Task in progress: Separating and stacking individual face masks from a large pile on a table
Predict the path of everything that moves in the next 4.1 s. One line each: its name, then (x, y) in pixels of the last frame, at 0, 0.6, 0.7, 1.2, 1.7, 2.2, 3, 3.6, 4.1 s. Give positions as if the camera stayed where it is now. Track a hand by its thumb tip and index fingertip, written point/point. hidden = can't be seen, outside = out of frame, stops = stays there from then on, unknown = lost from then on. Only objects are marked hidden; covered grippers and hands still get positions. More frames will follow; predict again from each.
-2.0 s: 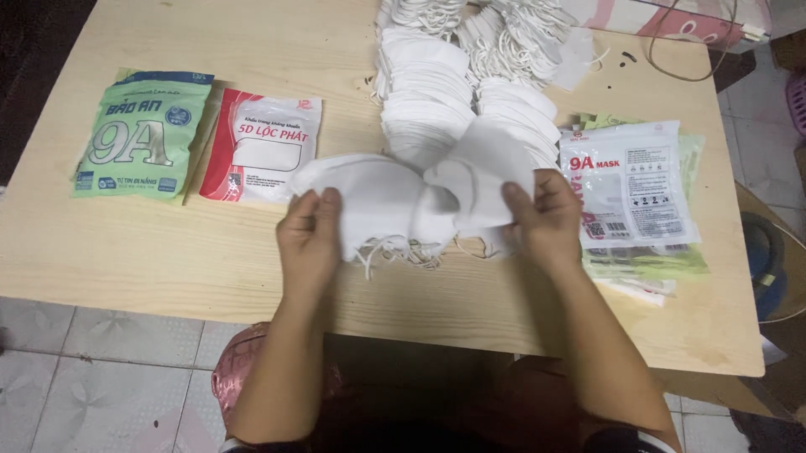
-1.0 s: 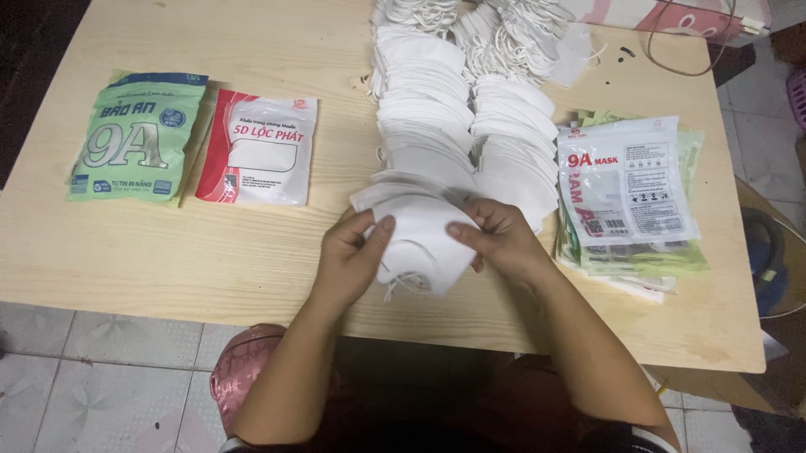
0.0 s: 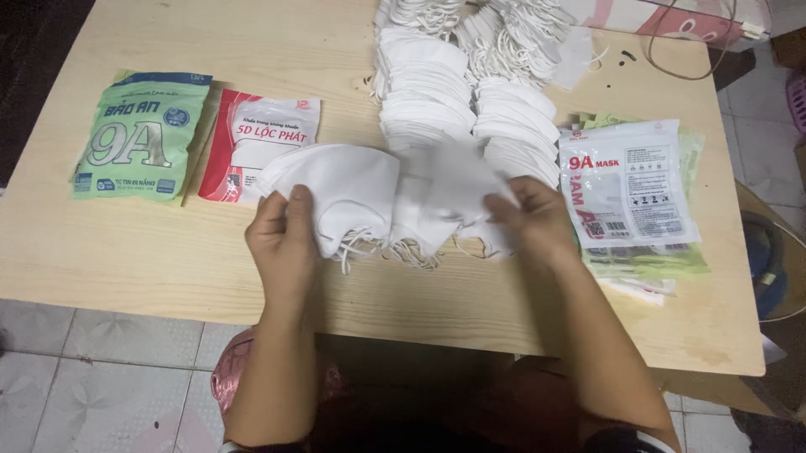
stack of white face masks: (340, 195) (413, 232) (415, 231) (361, 201) (344, 201) (354, 201) (419, 229) (401, 230) (423, 233)
white face mask: hidden hidden hidden hidden (433, 216) (484, 183) (441, 217) (477, 199) hidden
left hand: (299, 192)/(304, 183) (368, 204)/(386, 207) (369, 205)/(388, 211) (325, 195)/(325, 183) (305, 195)/(316, 175) (334, 203)/(335, 185) (379, 204)/(401, 204) (368, 201)/(391, 212) (375, 201)/(401, 202)
right hand: (487, 196)/(495, 189) (444, 240)/(448, 223) (441, 240)/(447, 223) (438, 220)/(455, 198) (447, 223)/(460, 205) (523, 182)/(533, 167) (473, 216)/(471, 205) (507, 195)/(512, 186) (466, 216)/(473, 209)

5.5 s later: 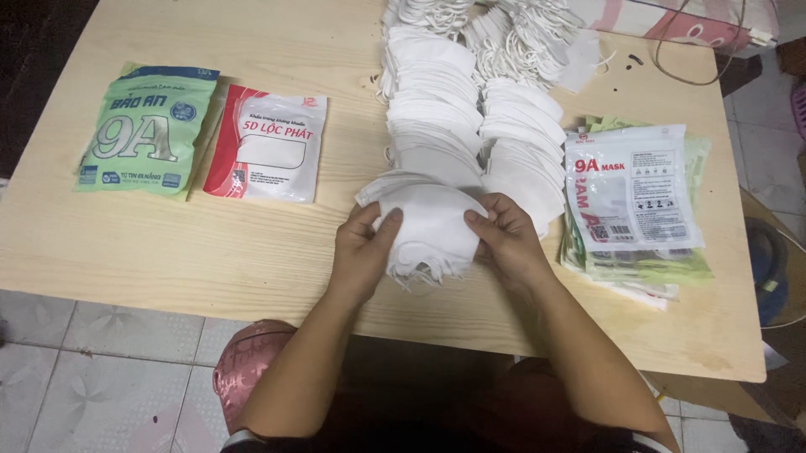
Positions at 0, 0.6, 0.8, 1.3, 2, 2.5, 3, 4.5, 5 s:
stack of white face masks: (426, 229) (340, 185) (347, 190) (416, 222) (442, 223) (436, 225) (445, 229) (456, 254) (438, 233)
white face mask: hidden hidden hidden (502, 197) (462, 222) hidden hidden hidden hidden
left hand: (397, 208)/(402, 200) (293, 188)/(262, 157) (304, 190)/(311, 171) (394, 218)/(395, 200) (407, 195)/(414, 187) (410, 202)/(414, 196) (417, 204)/(423, 198) (421, 230)/(437, 219) (395, 209)/(411, 200)
right hand: (468, 211)/(473, 209) (438, 215)/(455, 183) (441, 211)/(456, 189) (526, 202)/(539, 178) (496, 216)/(503, 209) (476, 210)/(487, 198) (510, 206)/(527, 182) (476, 230)/(480, 221) (508, 210)/(530, 178)

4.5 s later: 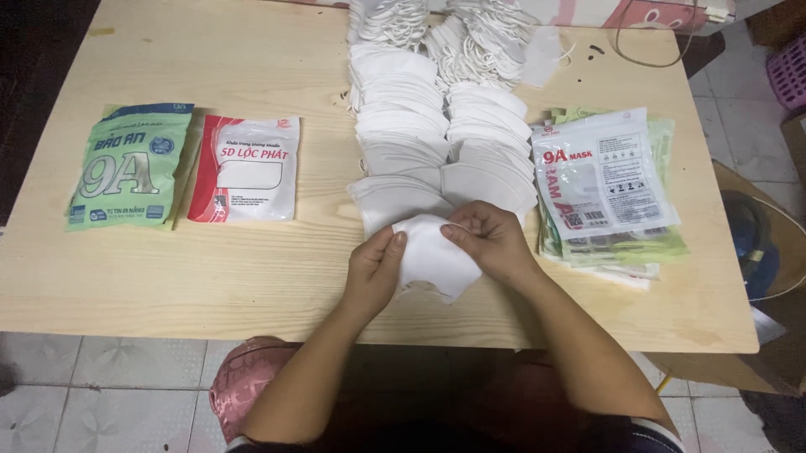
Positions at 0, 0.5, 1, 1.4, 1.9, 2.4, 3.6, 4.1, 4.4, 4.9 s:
stack of white face masks: (431, 254) (411, 236) (408, 234) (402, 240) (425, 250) (420, 243) (408, 237) (412, 241) (410, 240) (424, 258)
white face mask: hidden (469, 200) (483, 185) (465, 244) hidden hidden hidden hidden hidden hidden
white face mask: hidden hidden hidden hidden hidden hidden (484, 213) (492, 209) (515, 191) hidden
left hand: (394, 235)/(409, 223) (367, 217)/(381, 207) (366, 217)/(381, 209) (371, 220)/(385, 213) (380, 224)/(400, 219) (374, 222)/(394, 221) (372, 217)/(379, 205) (378, 219)/(383, 207) (379, 220)/(384, 208) (388, 226)/(401, 217)
right hand: (447, 229)/(451, 221) (480, 207)/(497, 174) (512, 183)/(517, 178) (487, 215)/(495, 196) (454, 226)/(463, 221) (472, 212)/(482, 210) (490, 211)/(502, 187) (506, 198)/(512, 189) (540, 183)/(557, 166) (444, 233)/(445, 217)

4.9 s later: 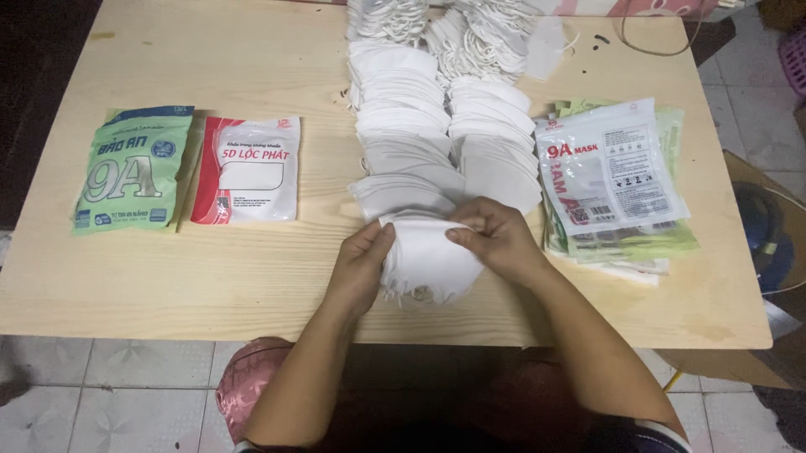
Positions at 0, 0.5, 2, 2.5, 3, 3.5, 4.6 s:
stack of white face masks: (426, 255) (425, 254) (424, 253) (319, 205) (349, 212) (408, 241) (328, 204)
white face mask: hidden hidden hidden (413, 229) (454, 178) (420, 238) hidden
left hand: (389, 224)/(403, 215) (388, 224)/(408, 219) (409, 234)/(420, 228) (270, 195)/(281, 184) (307, 200)/(314, 191) (363, 213)/(375, 199) (272, 195)/(284, 180)
right hand: (445, 230)/(447, 214) (442, 232)/(444, 223) (442, 226)/(446, 222) (426, 222)/(435, 196) (486, 184)/(495, 182) (454, 226)/(458, 224) (442, 214)/(443, 204)

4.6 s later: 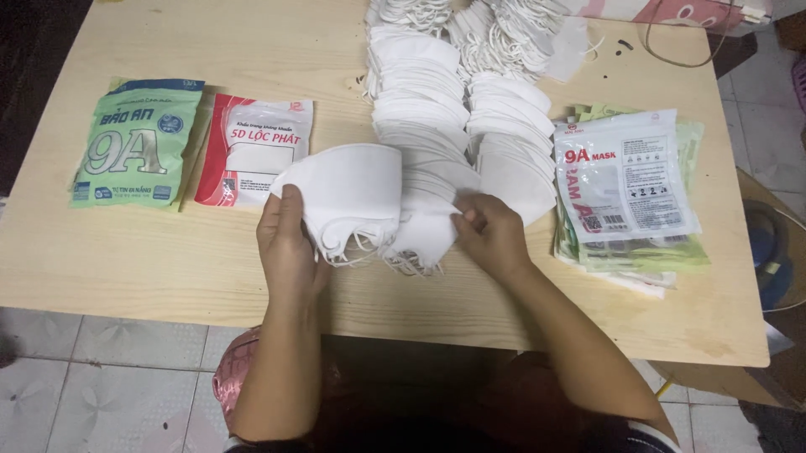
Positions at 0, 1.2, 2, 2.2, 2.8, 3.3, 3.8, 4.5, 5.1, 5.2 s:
stack of white face masks: (345, 196) (422, 239) (346, 198) (367, 205) (427, 238) (423, 238) (425, 246) (437, 241) (320, 191) (333, 194)
white face mask: hidden hidden (433, 220) (469, 187) (452, 238) hidden hidden hidden hidden hidden
left hand: (290, 183)/(302, 169) (385, 213)/(393, 199) (294, 183)/(295, 170) (316, 191)/(319, 178) (381, 211)/(387, 197) (384, 212)/(391, 197) (390, 216)/(399, 203) (422, 243)/(430, 225) (290, 195)/(285, 180) (311, 199)/(305, 184)
right hand: (457, 214)/(459, 204) (468, 222)/(470, 218) (439, 217)/(450, 209) (505, 193)/(512, 189) (487, 223)/(490, 224) (469, 230)/(474, 230) (462, 232)/(468, 229) (463, 224)/(473, 218) (429, 227)/(443, 193) (429, 226)/(447, 193)

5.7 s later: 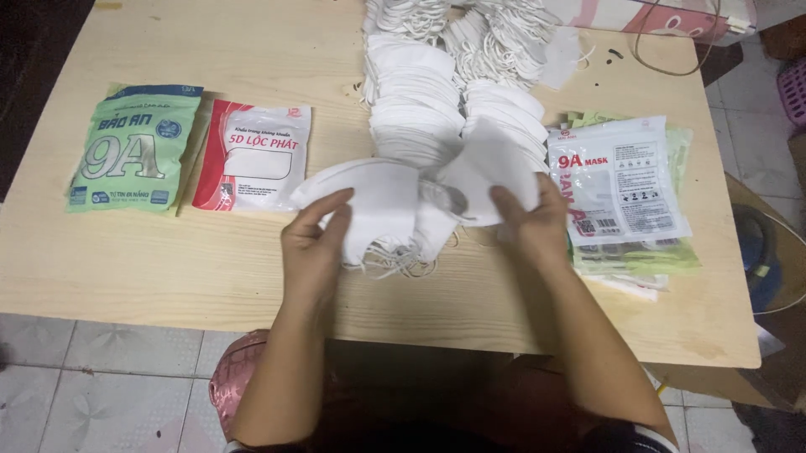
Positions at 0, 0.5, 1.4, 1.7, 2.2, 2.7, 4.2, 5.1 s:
stack of white face masks: (365, 208) (430, 252) (320, 195) (329, 198) (382, 221) (395, 238) (427, 242) (405, 237)
white face mask: hidden hidden (417, 220) (429, 212) (492, 193) (489, 210) (473, 205) (484, 217)
left hand: (350, 210)/(350, 191) (406, 235)/(415, 222) (276, 189)/(289, 184) (282, 187)/(294, 182) (350, 208)/(360, 207) (377, 217)/(385, 209) (393, 223)/(412, 218) (382, 219)/(400, 213)
right hand: (495, 191)/(508, 184) (438, 252)/(449, 242) (433, 224)/(445, 198) (450, 215)/(462, 201) (528, 186)/(537, 172) (520, 198)/(521, 183) (486, 213)/(480, 204) (530, 200)/(532, 193)

